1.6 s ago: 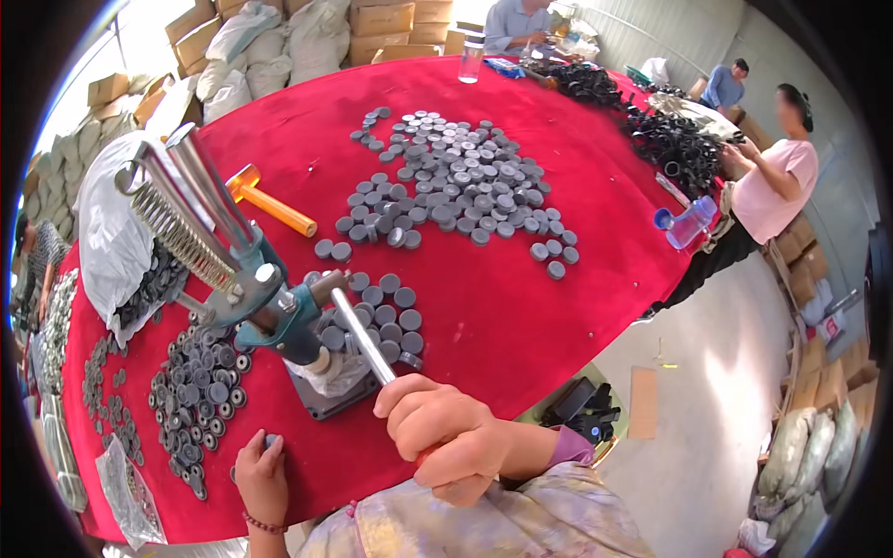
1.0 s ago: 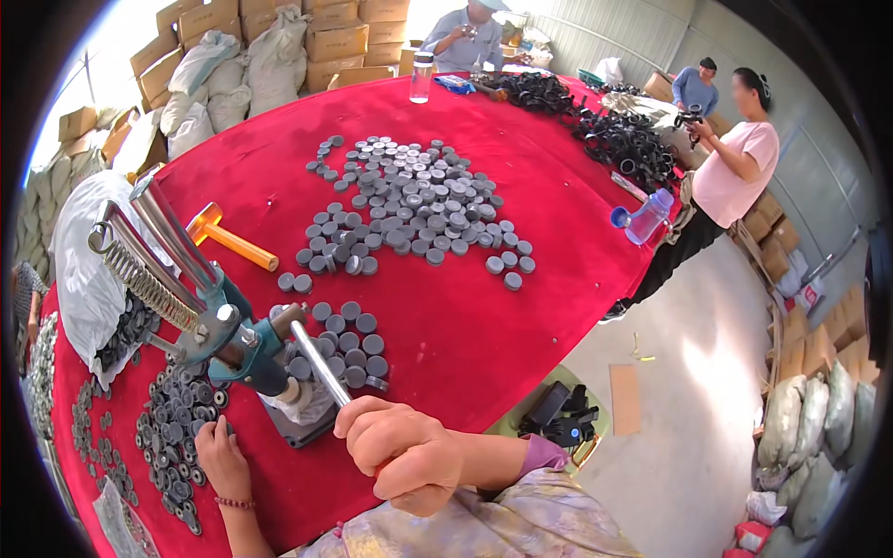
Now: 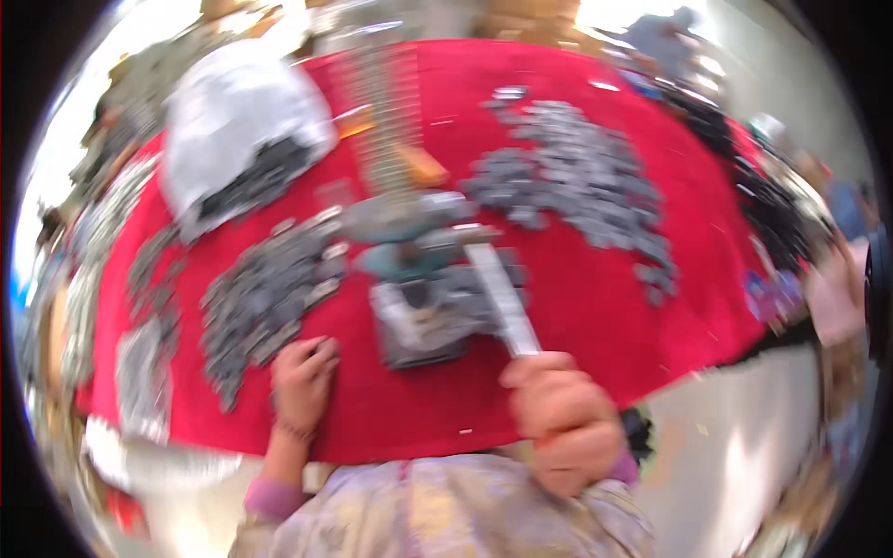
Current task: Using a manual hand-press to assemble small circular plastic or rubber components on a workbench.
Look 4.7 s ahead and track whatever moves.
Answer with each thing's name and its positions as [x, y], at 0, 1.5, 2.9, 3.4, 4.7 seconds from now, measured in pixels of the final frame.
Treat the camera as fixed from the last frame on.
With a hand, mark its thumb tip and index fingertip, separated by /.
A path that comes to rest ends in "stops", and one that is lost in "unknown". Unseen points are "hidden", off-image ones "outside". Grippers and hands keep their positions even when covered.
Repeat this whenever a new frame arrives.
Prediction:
steel press lever with red knob: [513, 324] [499, 313] [509, 328] [501, 202] [511, 324]
gray round cap: hidden [275, 400] [258, 358] [314, 364] hidden
left hand: [331, 362]/[331, 347] [432, 329]/[386, 258] [284, 366]/[274, 348] [332, 374]/[307, 330] [323, 336]/[308, 314]
right hand: [532, 448]/[547, 458] [612, 439]/[597, 410] [593, 471]/[576, 434] [642, 75]/[561, 85] [590, 458]/[575, 434]

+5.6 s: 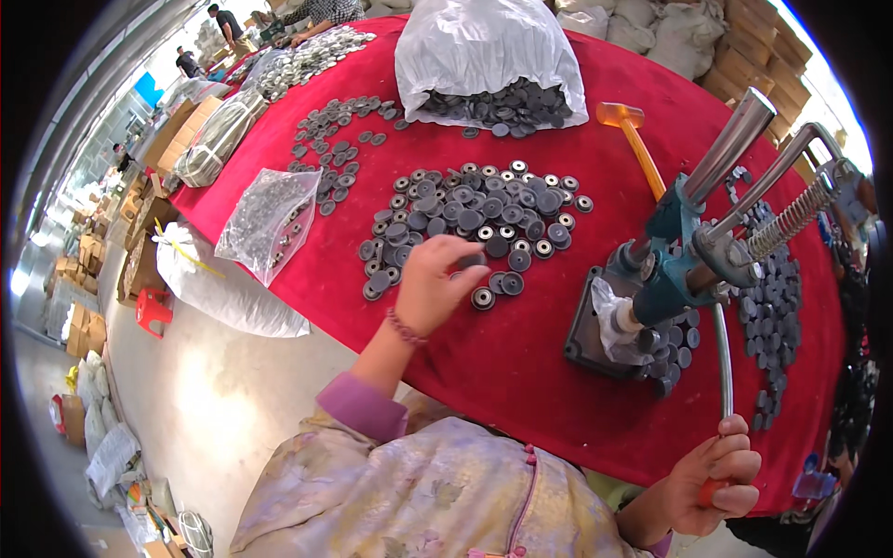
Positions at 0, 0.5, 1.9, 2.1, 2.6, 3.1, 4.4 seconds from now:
steel press lever with red knob: [727, 384] [727, 388] [728, 384] [730, 384] [728, 391] [727, 385] [793, 311]
gray round cap: [472, 259] [482, 293] hidden hidden hidden hidden hidden
gray round cap: [512, 283] [512, 283] hidden [516, 282] [527, 308] [452, 280] hidden
left hand: [485, 279]/[484, 258] [486, 312]/[488, 295] [580, 320]/[586, 265] [516, 290]/[517, 265] [530, 326]/[531, 319] [457, 288]/[451, 272] [610, 337]/[625, 262]
right hand: [715, 521]/[713, 495] [716, 524]/[714, 498] [712, 519]/[712, 494] [719, 514]/[715, 492] [724, 512]/[722, 485] [719, 522]/[724, 487] [868, 299]/[846, 276]

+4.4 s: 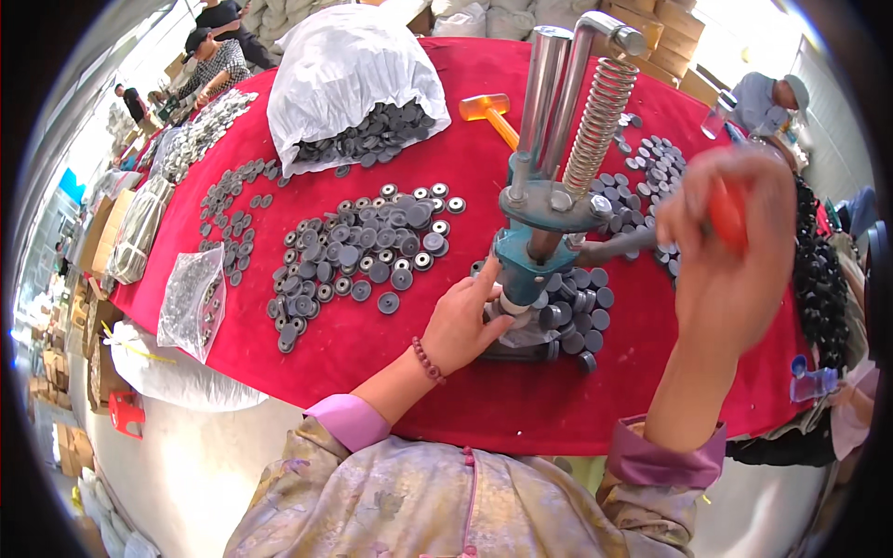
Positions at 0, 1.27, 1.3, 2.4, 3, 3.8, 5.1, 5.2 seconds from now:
steel press lever with red knob: [649, 239] [618, 340] [617, 341] [619, 340] [624, 319] [644, 257] [607, 333] [615, 335]
gray disc with metal center: hidden hidden hidden hidden hidden hidden [410, 308] [412, 333]
left hand: [508, 324]/[495, 249] [404, 326]/[402, 314] [401, 325]/[400, 313] [406, 315]/[408, 300] [410, 291]/[410, 277] [511, 319]/[506, 271] [408, 319]/[425, 284] [401, 319]/[405, 278]
right hand: [763, 181]/[719, 169] [647, 463]/[644, 451] [646, 466]/[644, 453] [646, 491]/[646, 459] [700, 450]/[682, 423] [776, 236]/[727, 214] [649, 483]/[639, 456] [655, 479]/[645, 454]

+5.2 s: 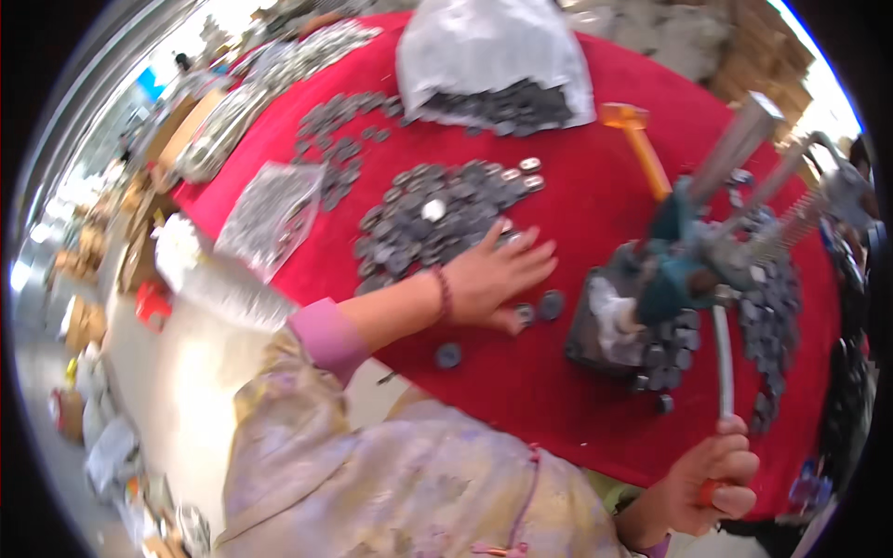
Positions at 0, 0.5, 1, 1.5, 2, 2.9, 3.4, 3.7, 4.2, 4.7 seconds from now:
steel press lever with red knob: [726, 386] [727, 390] [727, 394] [725, 391] [775, 340] [733, 393] [727, 390] [725, 390] [734, 388] [782, 273]
gray round cap: [448, 356] [456, 356] [468, 351] [515, 313] [530, 319] hidden hidden hidden hidden hidden
gray round cap: hidden [479, 296] [479, 296] [479, 296] [479, 296] [479, 296] [476, 299] [472, 276] [511, 324] [609, 323]
left hand: [513, 300]/[533, 261] [457, 365]/[456, 335] [475, 365]/[490, 344] [521, 335]/[530, 315] [527, 337]/[544, 309] [616, 347]/[632, 279] [488, 320]/[487, 303] [475, 285]/[474, 271] [508, 341]/[516, 322] [595, 336]/[622, 270]
right hand: [715, 520]/[710, 496] [724, 523]/[722, 496] [714, 531]/[716, 502] [708, 534]/[714, 497] [848, 425]/[834, 379] [725, 517]/[724, 494] [708, 517]/[710, 499] [706, 518]/[709, 499] [729, 526]/[730, 492] [857, 199]/[829, 182]

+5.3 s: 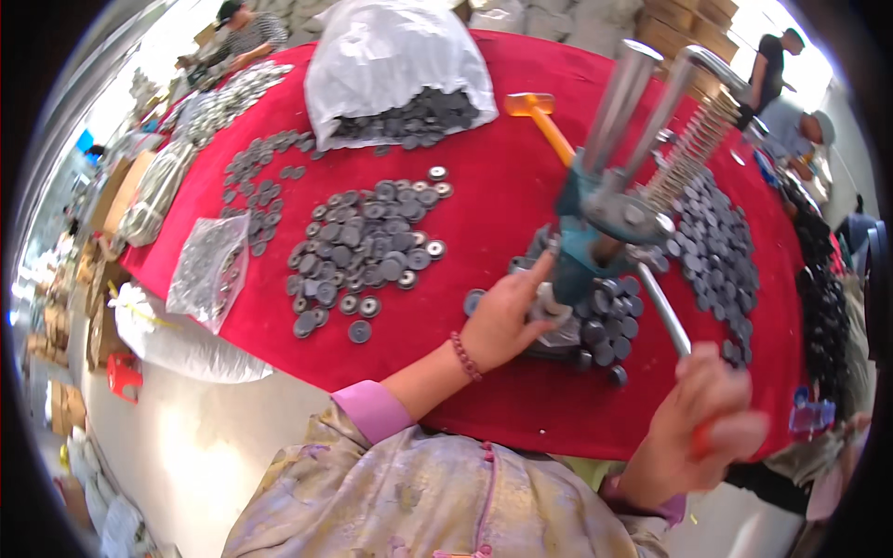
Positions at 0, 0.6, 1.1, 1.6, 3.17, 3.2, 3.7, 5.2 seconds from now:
steel press lever with red knob: [675, 331] [666, 350] [666, 350] [667, 348] [676, 340] [676, 352] [665, 351] [697, 281]
gray round cap: [474, 301] [474, 301] [483, 305] [456, 308] hidden hidden hidden hidden
gray round cap: [360, 331] [360, 331] [360, 331] [360, 331] [360, 331] [360, 331] [374, 331] [406, 315]
left hand: [551, 324]/[549, 251] [430, 291]/[419, 280] [485, 315]/[489, 292] [455, 317]/[459, 297] [554, 329]/[551, 250] [550, 329]/[550, 257] [386, 342]/[378, 327] [410, 331]/[413, 296]
right hand: [722, 454]/[718, 424] [691, 485]/[679, 456] [690, 487]/[679, 457] [690, 488]/[681, 454] [712, 467]/[706, 440] [705, 468]/[698, 447] [693, 470]/[683, 447] [813, 334]/[784, 290]

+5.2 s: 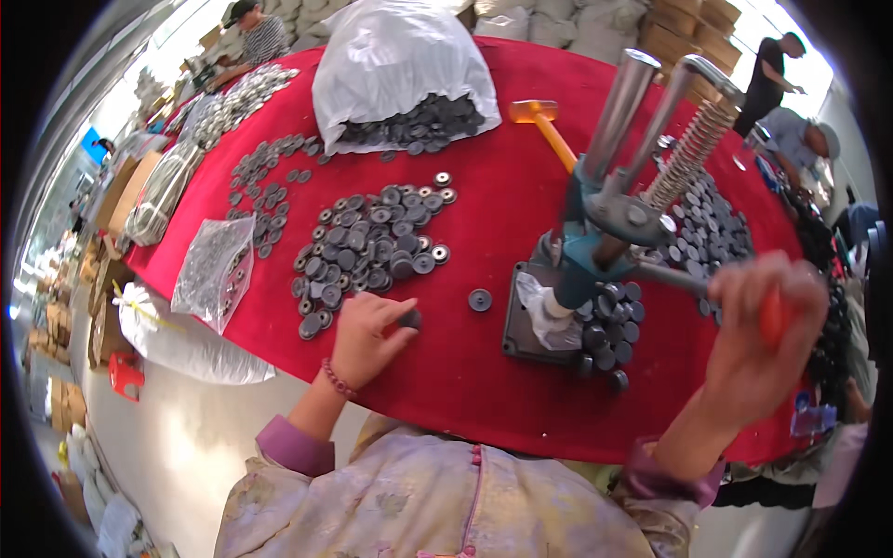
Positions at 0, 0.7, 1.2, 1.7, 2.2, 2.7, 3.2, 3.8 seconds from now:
steel press lever with red knob: [694, 285] [700, 293] [661, 351] [663, 350] [666, 351] [664, 350] [658, 351] [689, 360]
gray round cap: hidden hidden hidden hidden hidden [413, 340] [427, 331] [450, 316]
left hand: [412, 335]/[416, 301] [549, 326]/[545, 255] [434, 266]/[433, 256] [438, 340]/[443, 321] [440, 334]/[442, 309] [431, 311]/[428, 290] [429, 344]/[434, 318] [437, 328]/[449, 311]
right hand: [809, 334]/[779, 292] [790, 337]/[775, 310] [681, 488]/[673, 454] [682, 484]/[677, 456] [684, 484]/[679, 461] [679, 490]/[677, 460] [681, 488]/[677, 459] [646, 467]/[643, 461]

